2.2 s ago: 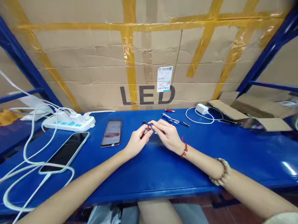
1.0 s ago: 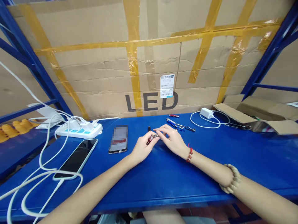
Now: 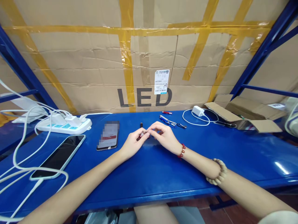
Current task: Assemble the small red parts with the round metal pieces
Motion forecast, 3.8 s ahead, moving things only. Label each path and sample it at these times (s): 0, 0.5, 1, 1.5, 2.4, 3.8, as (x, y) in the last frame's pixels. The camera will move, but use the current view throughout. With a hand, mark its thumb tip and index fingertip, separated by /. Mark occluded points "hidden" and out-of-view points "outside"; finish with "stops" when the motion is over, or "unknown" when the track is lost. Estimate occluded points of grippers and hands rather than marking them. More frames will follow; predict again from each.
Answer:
small red tube with metal end: (141, 135) (144, 131) (147, 133) (148, 136) stops
small round metal piece: hidden (151, 127) (149, 133) (149, 136) stops
right hand: (149, 130)/(148, 133) (153, 125)/(152, 126) (150, 132)/(149, 133) (148, 137)/(152, 139) (150, 135)/(149, 137) (149, 136)/(153, 139)

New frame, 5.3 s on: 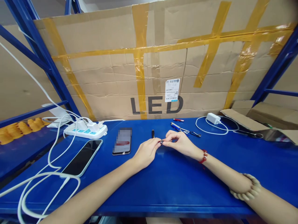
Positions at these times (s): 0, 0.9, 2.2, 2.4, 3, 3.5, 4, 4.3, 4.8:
small red tube with metal end: (160, 142) (159, 142) (160, 141) (159, 141) (157, 143) (159, 139) (165, 132) (165, 133) (168, 135)
left hand: (160, 143)/(163, 144) (160, 144)/(164, 140) (159, 142)/(163, 142) (159, 142)/(161, 144) (159, 143)/(161, 144) (158, 140)/(162, 141) (164, 133)/(167, 131) (164, 134)/(167, 132) (167, 137)/(169, 135)
right hand: (162, 143)/(164, 146) (161, 142)/(165, 145) (162, 141)/(162, 143) (161, 142)/(161, 144) (160, 142)/(165, 144) (163, 139)/(166, 143) (169, 130)/(169, 135) (168, 130)/(171, 136) (171, 134)/(174, 136)

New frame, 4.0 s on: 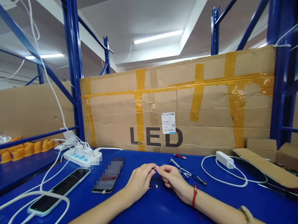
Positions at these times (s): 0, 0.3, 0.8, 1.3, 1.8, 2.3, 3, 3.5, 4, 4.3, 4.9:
small red tube with metal end: (154, 169) (154, 169) (158, 174) (156, 167) (155, 171) (156, 174) (155, 169) (155, 171) (154, 170) (155, 173) (154, 175)
small round metal piece: hidden hidden hidden (158, 167) (156, 171) (157, 174) hidden hidden hidden hidden hidden
left hand: (154, 170)/(159, 168) (154, 172)/(158, 169) (156, 176)/(160, 174) (154, 170)/(157, 168) (154, 172)/(156, 176) (155, 175)/(158, 177) (156, 173)/(158, 170) (155, 172)/(159, 171) (154, 171)/(157, 174) (155, 175)/(156, 179) (155, 178)/(158, 178)
right hand: (156, 166)/(160, 174) (156, 167)/(161, 175) (159, 172)/(165, 176) (156, 171)/(157, 167) (157, 173)/(156, 172) (156, 176)/(160, 177) (158, 170)/(159, 172) (157, 172)/(159, 176) (156, 172)/(157, 171) (155, 176)/(158, 176) (155, 177)/(161, 182)

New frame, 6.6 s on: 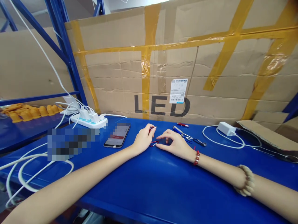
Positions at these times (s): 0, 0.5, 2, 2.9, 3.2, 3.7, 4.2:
small red tube with metal end: (152, 129) (151, 129) (154, 132) (156, 135) (155, 133) (156, 133) (161, 134)
small red tube with silver clip: (153, 144) (159, 145) (161, 139) (164, 142) (163, 142) (165, 140) (168, 130)
left hand: (155, 128)/(156, 129) (157, 132)/(153, 132) (159, 133)/(156, 135) (159, 135)/(158, 139) (160, 134)/(157, 137) (161, 134)/(157, 137) (164, 137)/(163, 139)
right hand: (157, 145)/(156, 140) (159, 146)/(157, 148) (158, 141)/(157, 138) (158, 143)/(161, 147) (159, 143)/(160, 146) (161, 139)/(161, 145) (167, 129)/(162, 125)

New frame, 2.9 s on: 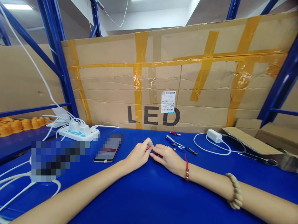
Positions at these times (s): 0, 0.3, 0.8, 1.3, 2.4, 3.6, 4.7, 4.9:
small red tube with silver clip: (156, 154) (156, 153) (157, 151) (160, 140) (156, 140) (155, 140) (155, 144) (156, 143)
left hand: (151, 146)/(150, 150) (152, 145)/(150, 148) (153, 144)/(150, 148) (156, 148)/(156, 150) (154, 146)/(156, 145) (151, 141)/(151, 146) (153, 143)/(154, 144) (154, 144)/(153, 146)
right hand: (151, 154)/(154, 159) (152, 154)/(153, 158) (153, 150)/(154, 157) (159, 140)/(154, 136) (157, 143)/(151, 137) (158, 141)/(152, 135) (156, 147)/(151, 138) (157, 145)/(151, 138)

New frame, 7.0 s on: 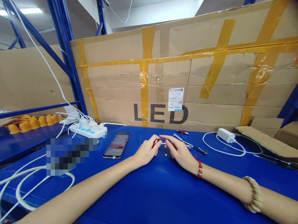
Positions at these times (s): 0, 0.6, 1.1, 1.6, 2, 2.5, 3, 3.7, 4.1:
small red tube with silver clip: (162, 139) (164, 145) (165, 142) (163, 140) (164, 142) (162, 137) (163, 141) (161, 141) (163, 143)
right hand: (166, 141)/(159, 136) (162, 148)/(163, 153) (164, 143)/(163, 148) (166, 141)/(163, 136) (164, 145)/(160, 136) (166, 141)/(161, 133) (166, 142)/(158, 137) (165, 142)/(158, 137) (163, 145)/(158, 140)

